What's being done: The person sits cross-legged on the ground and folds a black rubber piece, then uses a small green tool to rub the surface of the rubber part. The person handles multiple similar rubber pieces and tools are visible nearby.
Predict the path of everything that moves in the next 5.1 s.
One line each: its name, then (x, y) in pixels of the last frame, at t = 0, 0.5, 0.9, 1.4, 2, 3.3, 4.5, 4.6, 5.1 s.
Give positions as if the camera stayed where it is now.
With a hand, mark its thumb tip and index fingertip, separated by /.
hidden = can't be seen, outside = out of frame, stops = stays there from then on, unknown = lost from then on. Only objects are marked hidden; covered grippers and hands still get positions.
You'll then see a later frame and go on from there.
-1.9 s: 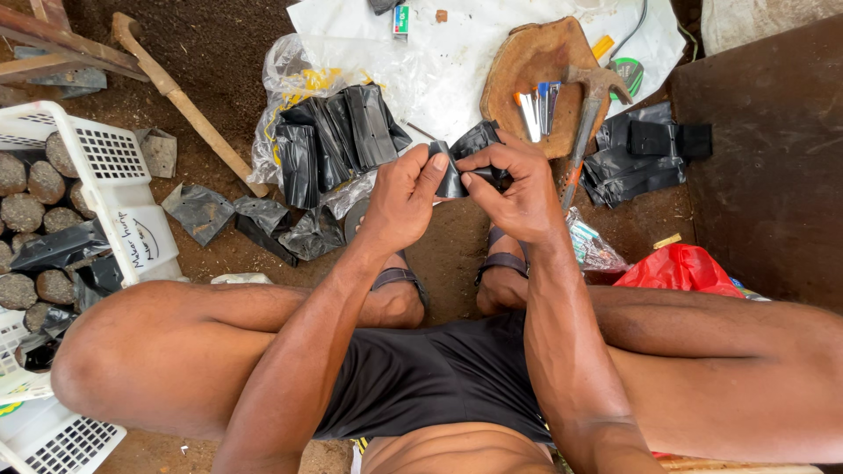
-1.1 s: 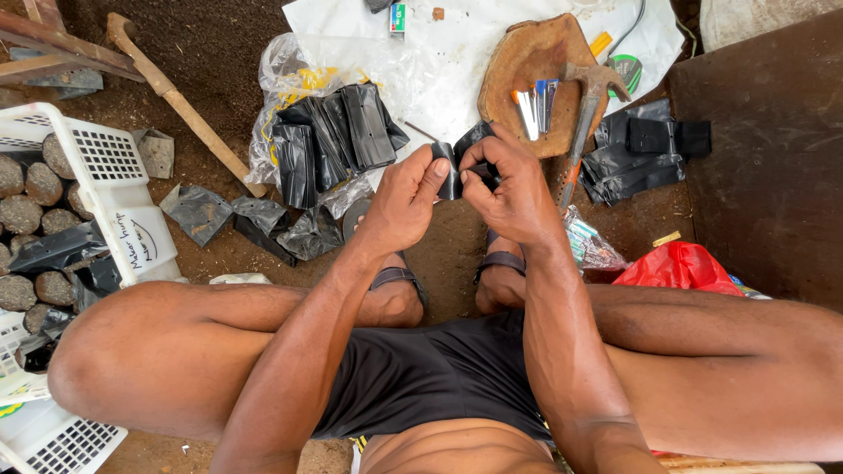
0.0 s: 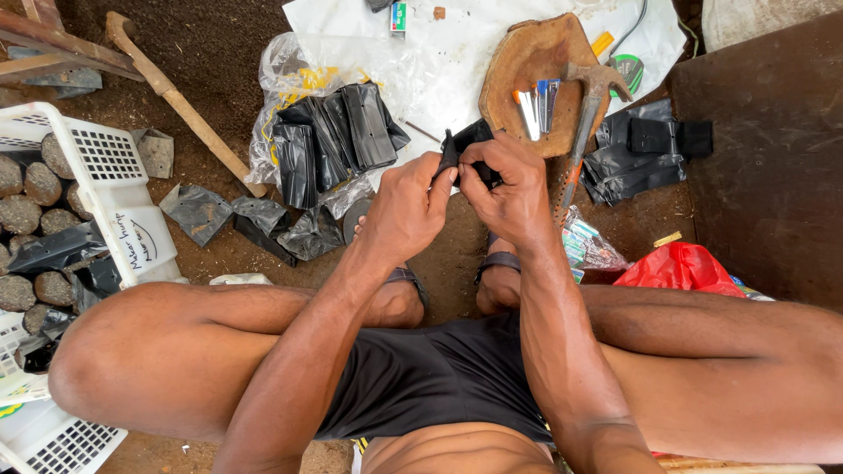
left hand: (454, 172)/(441, 175) (458, 178)/(443, 179) (462, 178)/(447, 183) (445, 157)/(448, 181) (450, 162)/(456, 166) (450, 165)/(456, 174) (445, 165)/(442, 189) (445, 164)/(438, 190) (451, 167)/(455, 174)
right hand: (463, 167)/(468, 162) (470, 171)/(480, 169) (483, 162)/(486, 165) (479, 158)/(480, 150) (465, 165)/(467, 152) (460, 168)/(473, 170) (475, 152)/(490, 160) (477, 152)/(489, 150) (456, 176)/(471, 163)

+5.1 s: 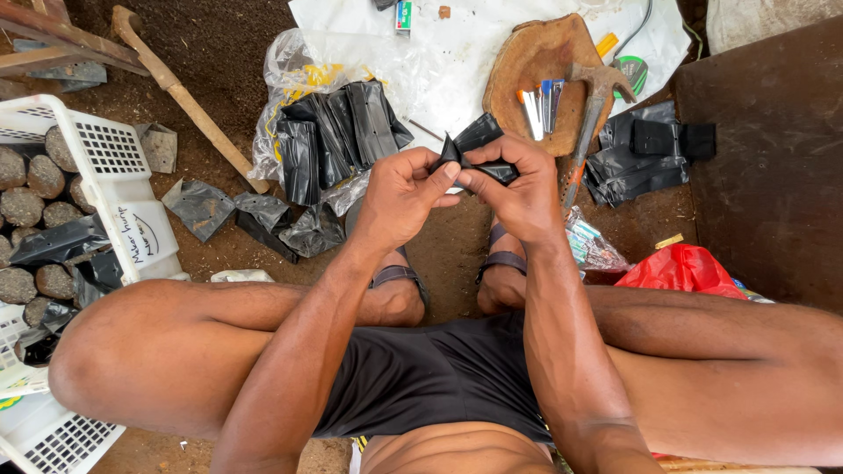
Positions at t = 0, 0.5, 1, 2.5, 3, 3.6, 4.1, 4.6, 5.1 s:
right hand: (458, 177)/(472, 164) (455, 178)/(473, 169) (475, 155)/(482, 166) (459, 178)/(463, 154) (470, 173)/(477, 169) (487, 159)/(478, 152) (473, 164)/(481, 167) stops

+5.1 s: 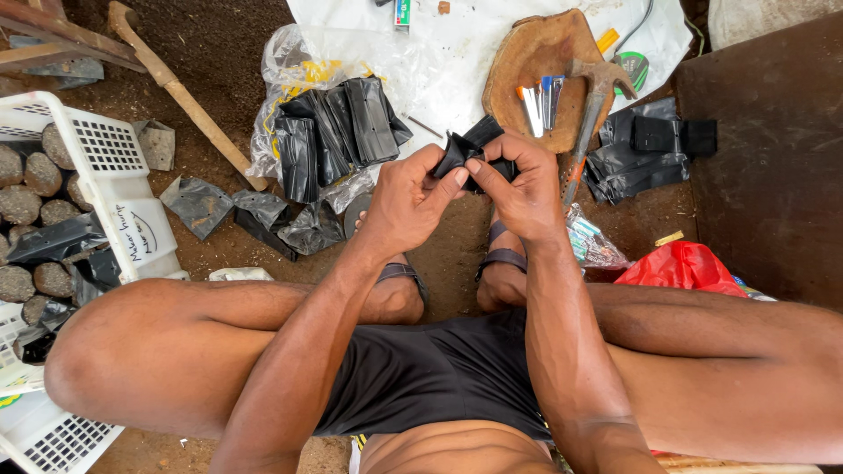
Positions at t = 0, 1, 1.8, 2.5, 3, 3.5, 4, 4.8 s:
left hand: (465, 172)/(459, 176) (456, 163)/(459, 169) (463, 176)/(454, 163) (462, 186)/(448, 183) (456, 167)/(459, 158) (454, 161)/(455, 169) (451, 159)/(462, 163) (461, 168)/(451, 170)
right hand: (468, 163)/(484, 168) (474, 169)/(473, 153) (472, 165)/(481, 162) (477, 165)/(486, 164) (480, 153)/(485, 154) (462, 166)/(475, 162) (452, 176)/(470, 153) (467, 160)/(479, 169)

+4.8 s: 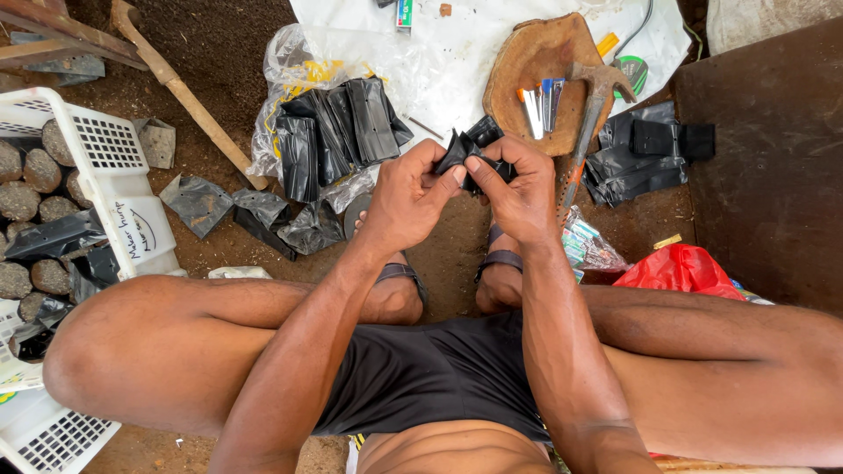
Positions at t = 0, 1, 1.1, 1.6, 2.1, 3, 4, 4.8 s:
left hand: (463, 171)/(453, 173) (450, 161)/(452, 161) (450, 162)/(453, 163) (452, 165)/(453, 165) (442, 162)/(451, 162) (455, 168)/(461, 168) stops
right hand: (468, 163)/(480, 172) (475, 168)/(477, 161) (477, 165)/(482, 161) (485, 166)/(487, 165) (487, 165)/(489, 166) (453, 202)/(474, 170) (478, 166)/(483, 139) (476, 161)/(482, 161)

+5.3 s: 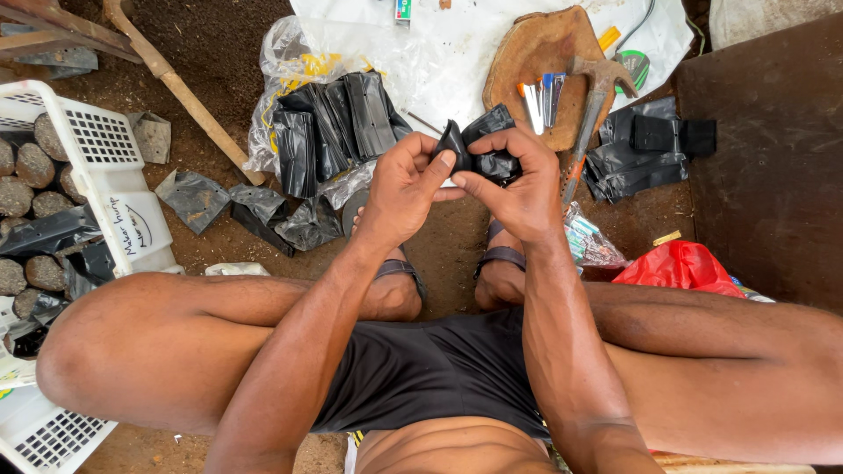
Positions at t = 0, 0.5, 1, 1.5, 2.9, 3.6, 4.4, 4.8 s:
left hand: (448, 156)/(451, 160) (452, 159)/(460, 158) (467, 170)/(463, 167) (459, 162)/(461, 167) (456, 163)/(459, 162) (455, 155)/(465, 158) stops
right hand: (460, 177)/(478, 155) (478, 154)/(479, 158) (469, 162)/(485, 165) (472, 155)/(480, 155) (462, 173)/(480, 157) (470, 156)/(481, 164) (478, 169)/(483, 129) (471, 162)/(473, 152)

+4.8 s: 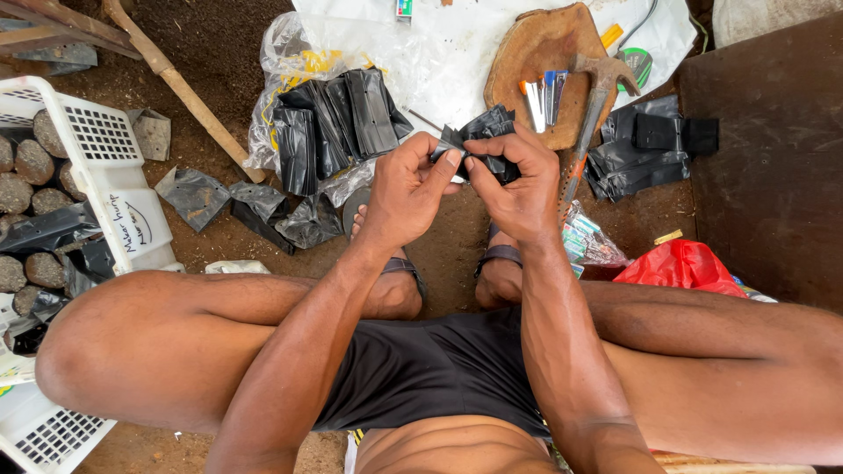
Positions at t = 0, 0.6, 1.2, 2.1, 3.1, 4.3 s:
right hand: (472, 161)/(474, 151) (464, 161)/(478, 158) (475, 154)/(485, 165) (469, 167)/(471, 157) stops

